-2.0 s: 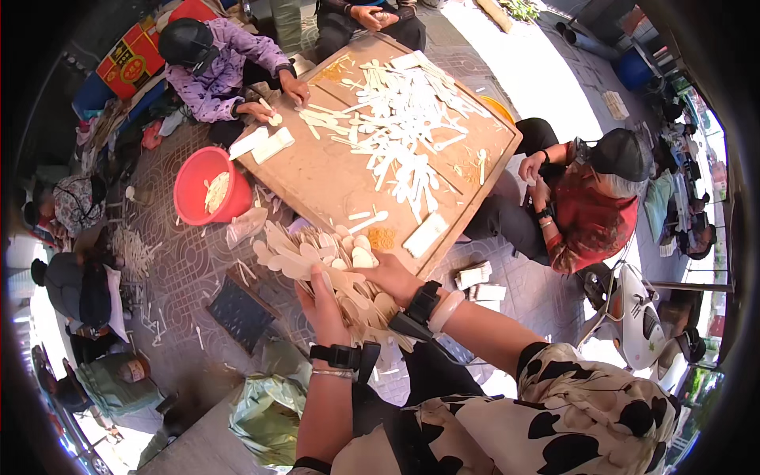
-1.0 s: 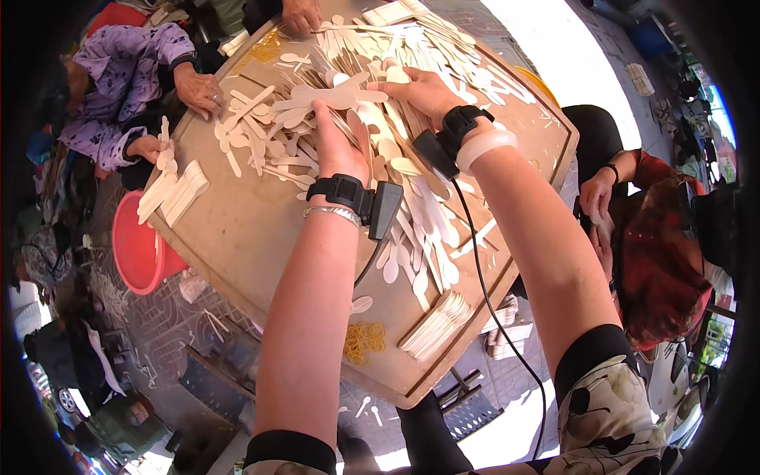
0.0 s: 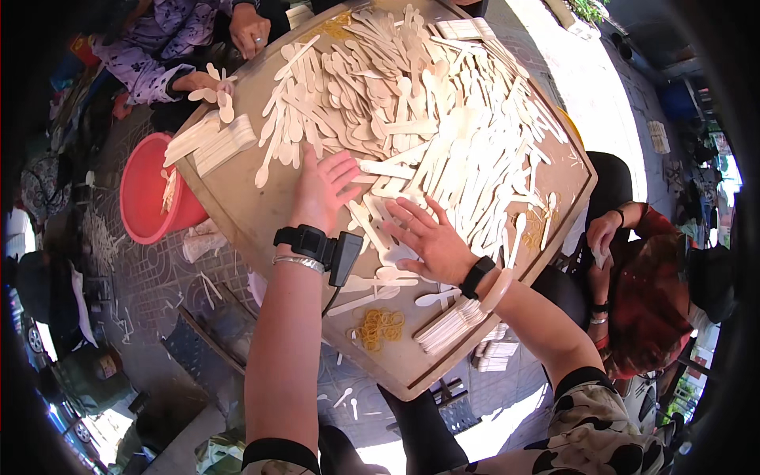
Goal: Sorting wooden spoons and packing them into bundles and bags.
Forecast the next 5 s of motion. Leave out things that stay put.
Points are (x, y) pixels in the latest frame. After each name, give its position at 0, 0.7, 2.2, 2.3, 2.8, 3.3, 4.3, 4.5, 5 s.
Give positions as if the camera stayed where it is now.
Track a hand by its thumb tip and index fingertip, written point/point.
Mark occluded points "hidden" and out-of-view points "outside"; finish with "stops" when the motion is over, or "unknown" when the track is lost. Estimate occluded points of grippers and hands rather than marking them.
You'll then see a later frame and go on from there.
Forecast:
green woven sack: (223, 455) (223, 455) (302, 433) (303, 436) (307, 430) (311, 426) (315, 424) (311, 431) (282, 460)
left hand: (305, 139)/(346, 154) (213, 375)/(239, 356) (276, 448)/(278, 444) (283, 458)/(286, 454) (295, 443)/(299, 439) (305, 446)/(309, 442) (314, 465)/(317, 457) (316, 466)/(318, 458) (293, 473)/(294, 464)
right hand: (405, 263)/(385, 224) (376, 288)/(365, 274) (314, 418)/(316, 410) (311, 417)/(313, 408) (294, 406)/(295, 398) (296, 403)/(298, 395) (295, 395)/(296, 389) (289, 407)/(290, 402) (260, 466)/(261, 462)

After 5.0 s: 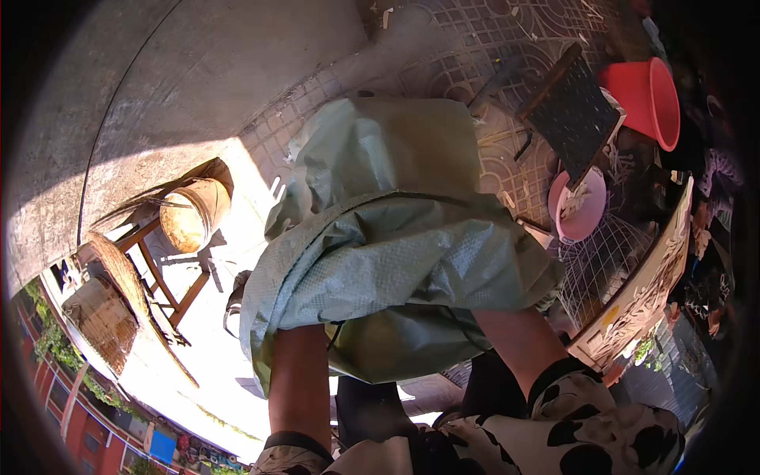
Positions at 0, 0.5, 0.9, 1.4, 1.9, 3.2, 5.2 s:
second large bunch of wooden spoons: hidden (419, 352) (442, 381) (542, 390) (642, 360) (655, 290) hidden
green woven sack: (392, 237) (327, 144) stops
left hand: (307, 245)/(324, 235) (368, 295)/(396, 285) (400, 369)/(428, 338) (523, 397)/(520, 355) (660, 338)/(644, 331) (664, 261)/(646, 257) unknown
right hand: (412, 219)/(402, 209) (407, 314)/(391, 303) (447, 401)/(426, 360) (566, 422)/(547, 366) (661, 371)/(656, 336) (643, 311)/(656, 311) (437, 189)/(444, 189)

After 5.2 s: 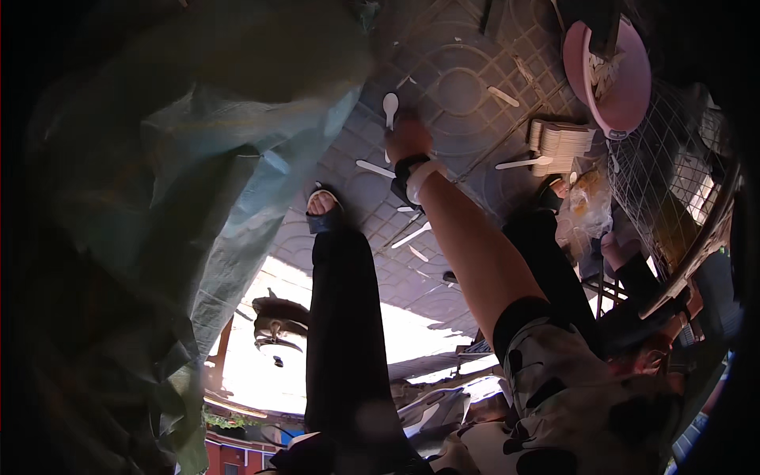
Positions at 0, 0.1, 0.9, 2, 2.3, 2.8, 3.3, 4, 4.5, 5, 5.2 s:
small handful of wooden spoons: hidden hidden (379, 184) (372, 113) (383, 128) (516, 161) (459, 213) (405, 243) (412, 236) (418, 242) (422, 245)
right hand: (383, 130)/(394, 124) (380, 133)/(388, 126) (390, 173)/(389, 187) (350, 126)/(368, 130) (368, 142)/(375, 146) (503, 159)/(503, 169) (430, 206)/(429, 214) (402, 233)/(401, 242) (385, 236)/(394, 246) (395, 240)/(403, 252) (399, 241)/(402, 247)

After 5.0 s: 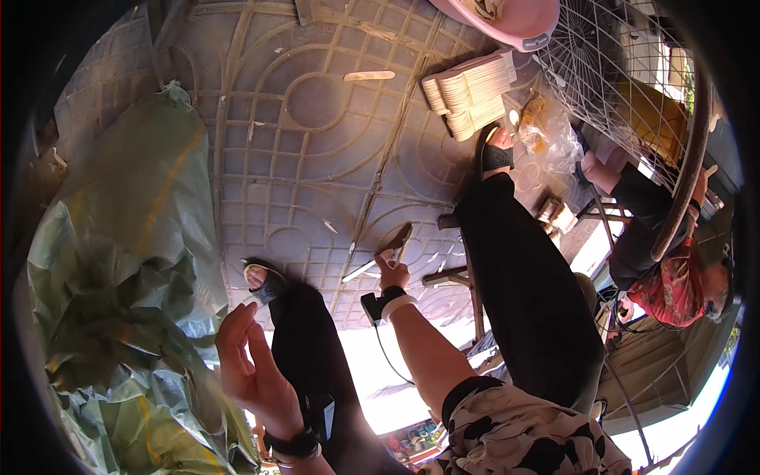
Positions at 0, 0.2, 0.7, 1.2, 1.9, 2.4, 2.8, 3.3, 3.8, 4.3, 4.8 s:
small handful of wooden spoons: (397, 246) (404, 246) (365, 251) (376, 227) hidden hidden hidden hidden hidden hidden hidden
folding stool with dark woven seat: hidden hidden hidden hidden hidden hidden hidden hidden hidden (168, 35) (148, 33)
left hand: (252, 330)/(245, 309) (264, 327)/(260, 307) (353, 126)/(352, 99) (355, 101)/(357, 89) unknown
right hand: (372, 254)/(387, 261) (378, 252)/(385, 256) (361, 252)/(360, 265) (376, 224)/(375, 242) unknown

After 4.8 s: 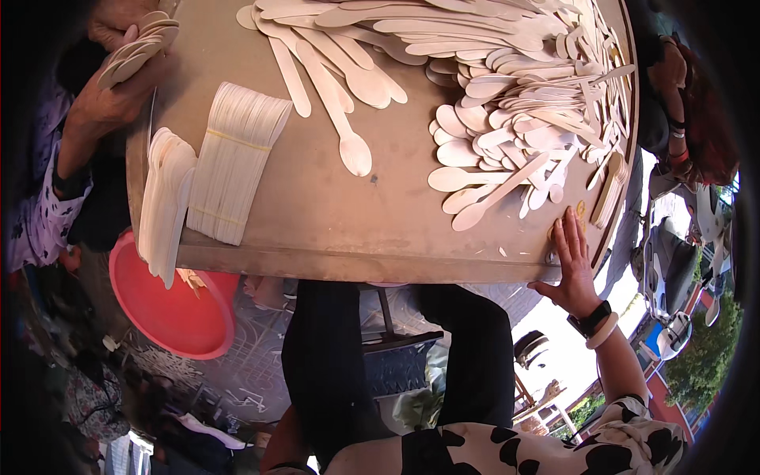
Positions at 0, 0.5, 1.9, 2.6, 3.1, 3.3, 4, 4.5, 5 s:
folding stool with dark woven seat: (394, 368) (375, 367) hidden hidden hidden hidden hidden hidden hidden
thin stack of wooden spoons: hidden hidden hidden hidden hidden hidden (481, 268) (469, 241) (460, 249)
wooden spoon: hidden hidden hidden hidden hidden hidden hidden (523, 173) (487, 191)
left hand: (319, 355)/(316, 346) (295, 347)/(294, 341) (256, 328)/(262, 329) (193, 403)/(221, 403) (392, 355)/(406, 325) (366, 247)/(374, 229) (462, 273)/(490, 267) (435, 241)/(447, 236) (438, 240)/(442, 239)
right hand: (539, 285)/(558, 220) (529, 291)/(562, 222) (319, 179)/(336, 153) (342, 270)/(342, 264) (531, 227)/(535, 218) (503, 179)/(495, 165) (494, 273)/(479, 272) (547, 174)/(546, 163) (497, 203)/(484, 184)

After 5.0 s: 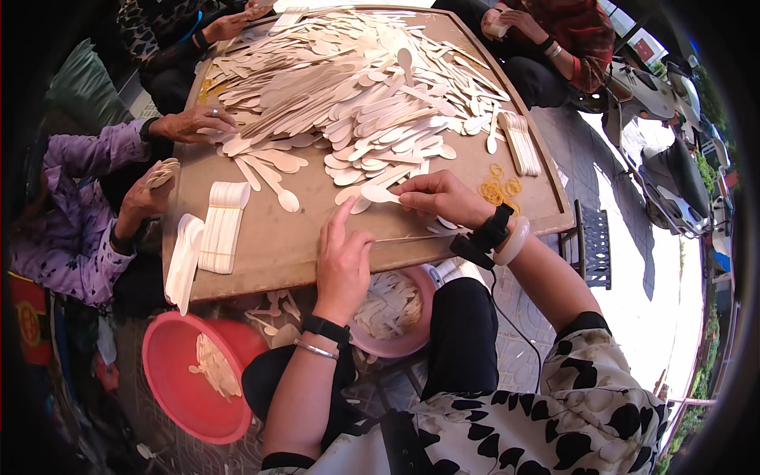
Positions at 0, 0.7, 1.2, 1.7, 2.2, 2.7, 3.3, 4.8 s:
wooden spoon: hidden (427, 201) (389, 208) hidden hidden hidden hidden hidden
wooden spoon: hidden hidden hidden (430, 194) (439, 188) (399, 228) hidden hidden
right hand: (403, 199)/(394, 197) (403, 162)/(406, 159) (424, 211)/(421, 208) (435, 190)/(443, 187) (472, 174)/(466, 172) (417, 230)/(414, 225) (461, 207)/(456, 198) (405, 172)/(400, 166)

